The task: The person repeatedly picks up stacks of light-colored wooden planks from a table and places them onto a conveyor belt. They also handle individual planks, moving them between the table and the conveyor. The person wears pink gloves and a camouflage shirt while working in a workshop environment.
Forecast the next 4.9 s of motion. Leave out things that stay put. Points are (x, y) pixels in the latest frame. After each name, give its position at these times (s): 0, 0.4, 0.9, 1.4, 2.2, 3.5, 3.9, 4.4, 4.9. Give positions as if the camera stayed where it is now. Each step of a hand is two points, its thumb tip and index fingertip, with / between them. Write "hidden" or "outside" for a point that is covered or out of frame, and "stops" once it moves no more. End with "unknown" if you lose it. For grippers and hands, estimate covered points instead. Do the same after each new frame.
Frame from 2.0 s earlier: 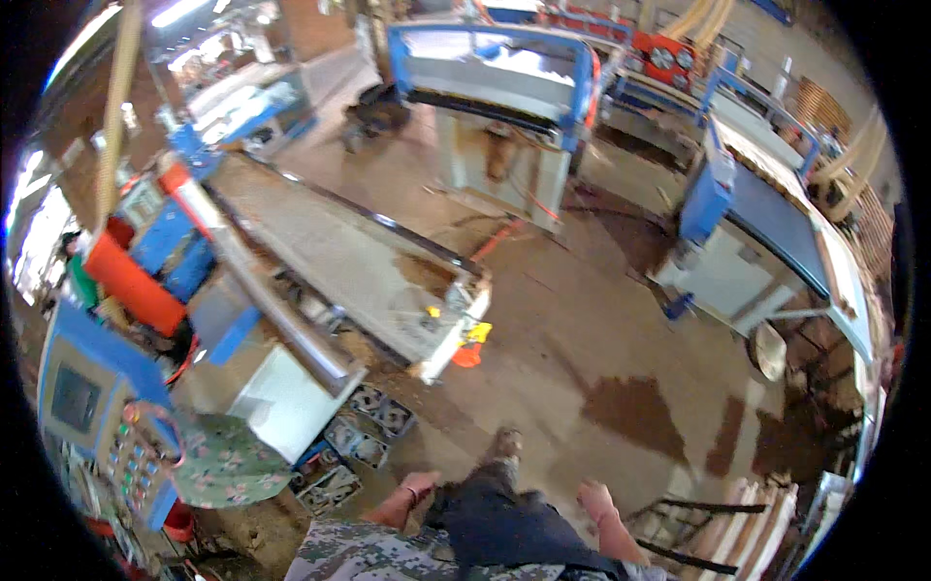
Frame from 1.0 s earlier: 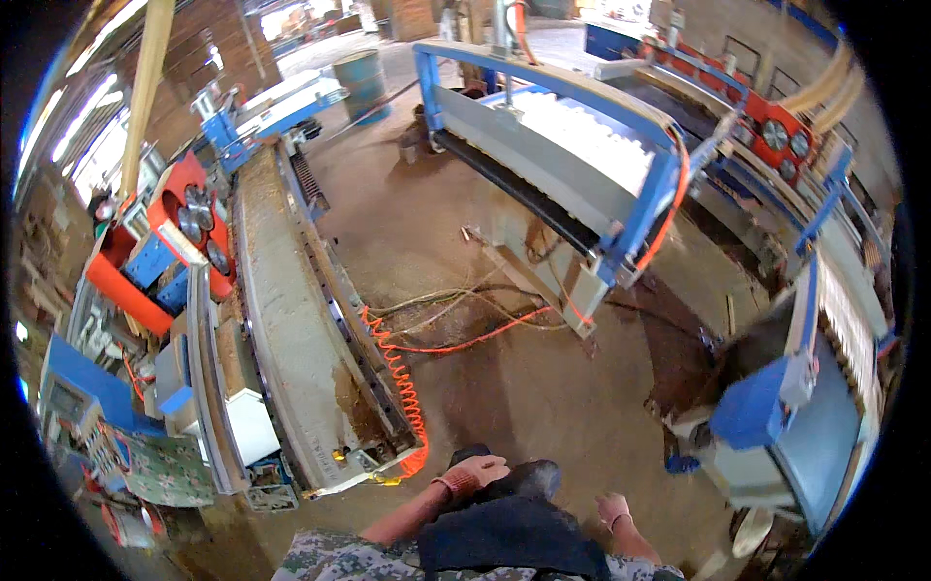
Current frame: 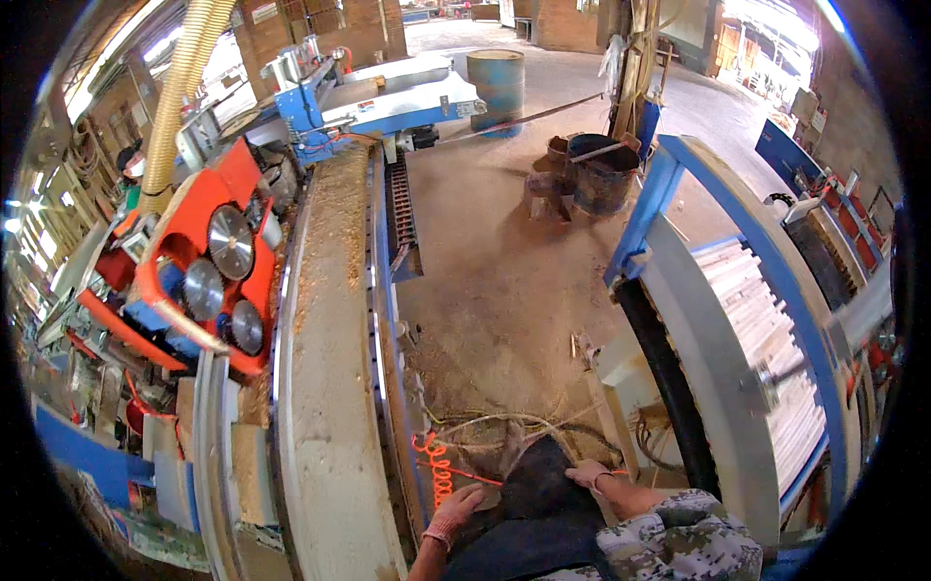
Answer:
left hand: (481, 492)/(482, 488) (473, 361)/(472, 364) (444, 232)/(444, 236) (466, 147)/(467, 150) (448, 97)/(441, 92) (445, 75)/(437, 79) (430, 82)/(422, 83) (428, 82)/(422, 82) (419, 91)/(419, 94)
right hand: (567, 475)/(572, 477) (512, 362)/(519, 360) (503, 236)/(503, 236) (548, 246)/(546, 251) (536, 149)/(535, 153) (512, 119)/(511, 120) (480, 92)/(476, 95) (461, 93)/(461, 96) (445, 91)/(446, 91)

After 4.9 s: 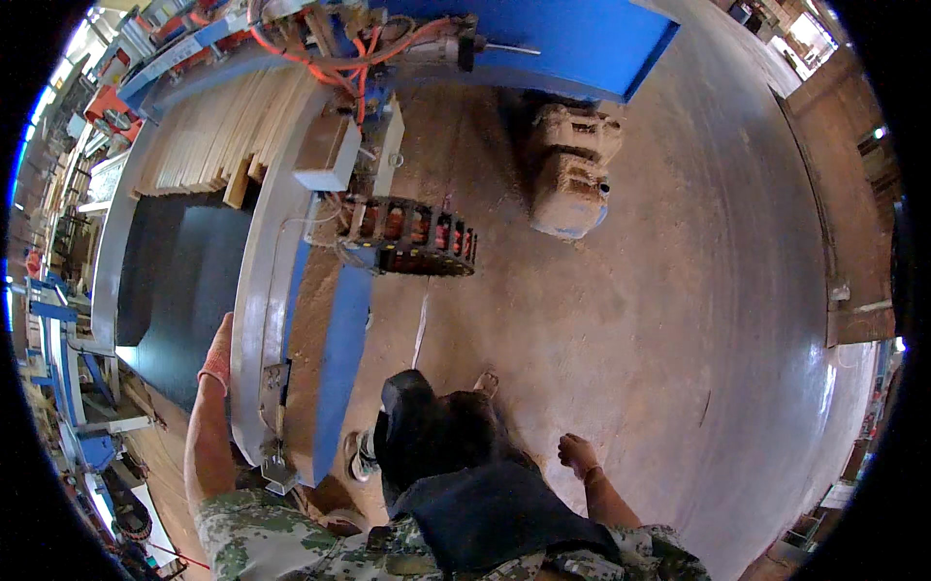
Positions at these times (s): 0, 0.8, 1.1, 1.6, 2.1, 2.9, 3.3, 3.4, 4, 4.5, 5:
single light wooden plank: (285, 123) (285, 123) (286, 135) (267, 201) (231, 231) (211, 201) (233, 134) (240, 120) (245, 101) (248, 89) (159, 225)
left hand: (231, 313)/(248, 317) (278, 185)/(274, 190) (283, 202)/(267, 201) (239, 326)/(233, 330) (238, 312)/(228, 318) (212, 204)/(209, 212) (241, 140)/(241, 153) (254, 116)/(254, 128) (272, 81)/(279, 80) (260, 81)/(267, 83) (159, 228)/(163, 231)
right hand: (557, 439)/(556, 443) (563, 345)/(563, 349) (543, 324)/(539, 320) (536, 278)/(538, 281) (532, 283)/(535, 283) (523, 310)/(524, 310) (516, 294)/(521, 300) (514, 290)/(517, 295) (543, 306)/(547, 318) (539, 291)/(539, 303) (508, 261)/(512, 268)

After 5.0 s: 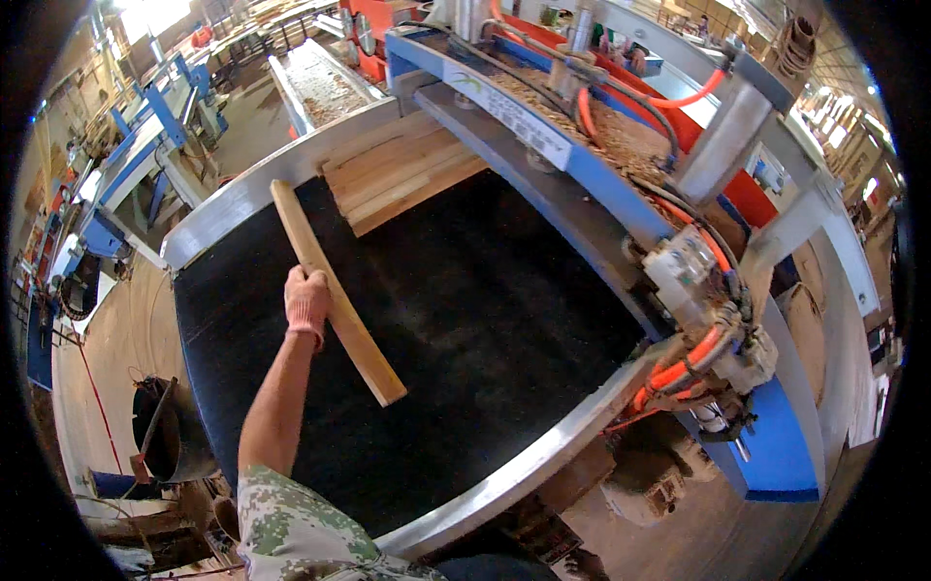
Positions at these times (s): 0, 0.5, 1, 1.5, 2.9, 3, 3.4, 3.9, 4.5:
single light wooden plank: (332, 295) (364, 262) (440, 220) (497, 212) hidden hidden (564, 254) (519, 261) (440, 273)
small bunch of light wooden planks: (400, 174) (400, 174) (433, 156) hidden hidden hidden hidden hidden hidden
left hand: (326, 271)/(327, 272) (392, 271)/(359, 265) (460, 224)/(427, 220) (505, 213)/(484, 207) (610, 209)/(601, 198) (605, 208)/(594, 195) (602, 270)/(571, 245) (638, 255)/(617, 242) (473, 312)/(454, 290)
right hand: (575, 550)/(571, 554) (579, 551)/(576, 552) (571, 564)/(568, 563) (586, 575)/(582, 572) outside/(573, 580) outside (574, 575)/(567, 573) outside/(570, 579) (560, 564)/(560, 558)

